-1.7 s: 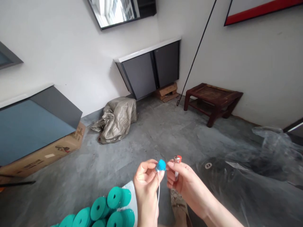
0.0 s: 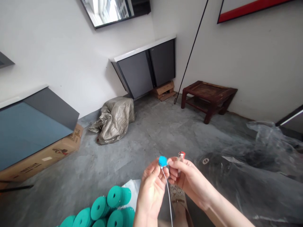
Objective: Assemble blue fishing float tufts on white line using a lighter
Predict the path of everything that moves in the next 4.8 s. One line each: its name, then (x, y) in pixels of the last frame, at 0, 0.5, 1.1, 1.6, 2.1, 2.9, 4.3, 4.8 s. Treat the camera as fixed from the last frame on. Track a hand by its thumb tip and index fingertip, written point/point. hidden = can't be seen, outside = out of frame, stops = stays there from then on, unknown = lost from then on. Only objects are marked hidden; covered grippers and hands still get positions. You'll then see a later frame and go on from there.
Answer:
blue tuft with white zip tie: (162, 162) (169, 163) (172, 162) (171, 163) (172, 163) (171, 164) (173, 176) (172, 176)
lighter with red button: (181, 159) (185, 161) (185, 162) (185, 170) (183, 168) (184, 169) (172, 164) (171, 163)
left hand: (161, 165)/(158, 163) (165, 166)/(166, 161) (170, 166)/(169, 160) (169, 163)/(168, 160) (168, 163)/(168, 160) (169, 164)/(168, 160) (171, 168)/(173, 171) (170, 167)/(172, 169)
right hand: (169, 160)/(175, 171) (172, 158)/(173, 169) (173, 162)/(183, 173) (179, 155)/(186, 177) (179, 156)/(187, 175) (179, 156)/(186, 176) (174, 163)/(175, 173) (173, 164)/(173, 171)

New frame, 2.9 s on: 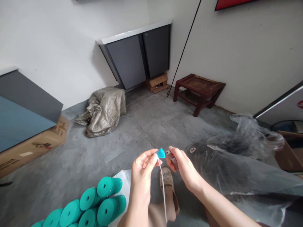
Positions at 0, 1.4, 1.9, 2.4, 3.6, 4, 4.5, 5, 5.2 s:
blue tuft with white zip tie: (160, 154) (162, 165) (161, 165) (161, 166) (162, 164) (161, 163) (155, 156) stops
lighter with red button: (172, 158) (161, 154) (161, 153) (161, 154) (160, 154) (160, 154) (170, 160) (168, 159) (167, 158)
left hand: (158, 154)/(158, 151) (160, 158)/(162, 161) (159, 157)/(161, 159) (159, 157)/(161, 159) (159, 159)/(161, 163) (159, 158)/(161, 159) (151, 153)/(152, 156) stops
right hand: (169, 146)/(174, 165) (164, 153)/(164, 163) (162, 154)/(162, 161) (162, 155)/(164, 163) (162, 155)/(162, 163) (162, 154)/(162, 162) (168, 146)/(170, 167) (165, 147)/(170, 168) (165, 147)/(169, 167)

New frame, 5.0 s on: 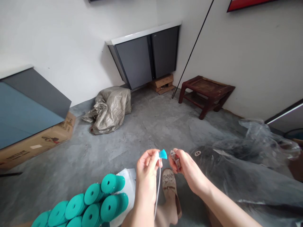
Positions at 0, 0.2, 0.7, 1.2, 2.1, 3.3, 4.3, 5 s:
blue tuft with white zip tie: (162, 154) (163, 154) (162, 153) (153, 153) (124, 162) (128, 161) stops
lighter with red button: (176, 159) (175, 158) (174, 159) (164, 160) (136, 165) (138, 163) stops
left hand: (160, 150)/(159, 153) (159, 151)/(160, 154) (157, 151)/(159, 153) (147, 151)/(149, 153) (118, 161)/(123, 161) (123, 160)/(126, 161) stops
right hand: (173, 147)/(177, 168) (173, 147)/(176, 167) (172, 147)/(176, 167) (163, 147)/(168, 167) (134, 155)/(137, 171) (137, 155)/(141, 169) stops

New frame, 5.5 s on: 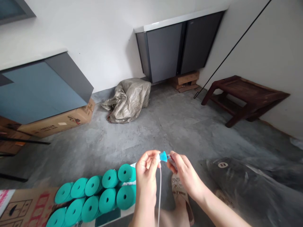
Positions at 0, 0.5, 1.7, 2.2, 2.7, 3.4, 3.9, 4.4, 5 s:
lighter with red button: (172, 161) (171, 162) (171, 162) (172, 160) (172, 161) (176, 155) (179, 155) (180, 154) (182, 153)

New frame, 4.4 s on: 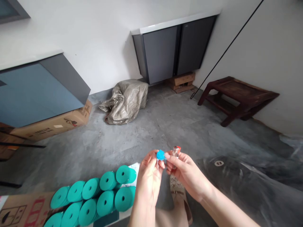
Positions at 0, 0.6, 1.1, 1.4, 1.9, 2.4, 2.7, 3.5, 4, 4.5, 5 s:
lighter with red button: (176, 154) (177, 153) (176, 154) (175, 158) (174, 160) stops
right hand: (166, 154)/(171, 165) (168, 152)/(171, 164) (167, 154)/(171, 165) (175, 145)/(171, 163) (172, 148)/(177, 167) (172, 150)/(178, 168) (172, 149)/(176, 167) (172, 150)/(176, 167) stops

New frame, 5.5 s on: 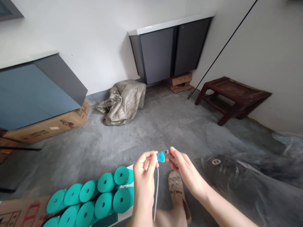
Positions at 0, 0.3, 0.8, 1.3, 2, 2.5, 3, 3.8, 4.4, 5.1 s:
lighter with red button: (171, 158) (174, 154) (175, 153) (176, 155) (178, 153) (180, 152) (182, 151) (182, 155) (183, 155) (185, 152)
left hand: (157, 154)/(158, 154) (158, 155)/(158, 153) (158, 156)/(156, 150) (156, 156)/(156, 150) (158, 156)/(156, 151) (159, 157)/(156, 150) stops
right hand: (170, 147)/(170, 164) (167, 153)/(169, 163) (165, 155)/(164, 158) (164, 161)/(164, 159) (165, 157)/(167, 162) (169, 154)/(172, 162) (171, 153)/(172, 162) (168, 159)/(169, 158) (171, 155)/(172, 161) (173, 153)/(175, 161)

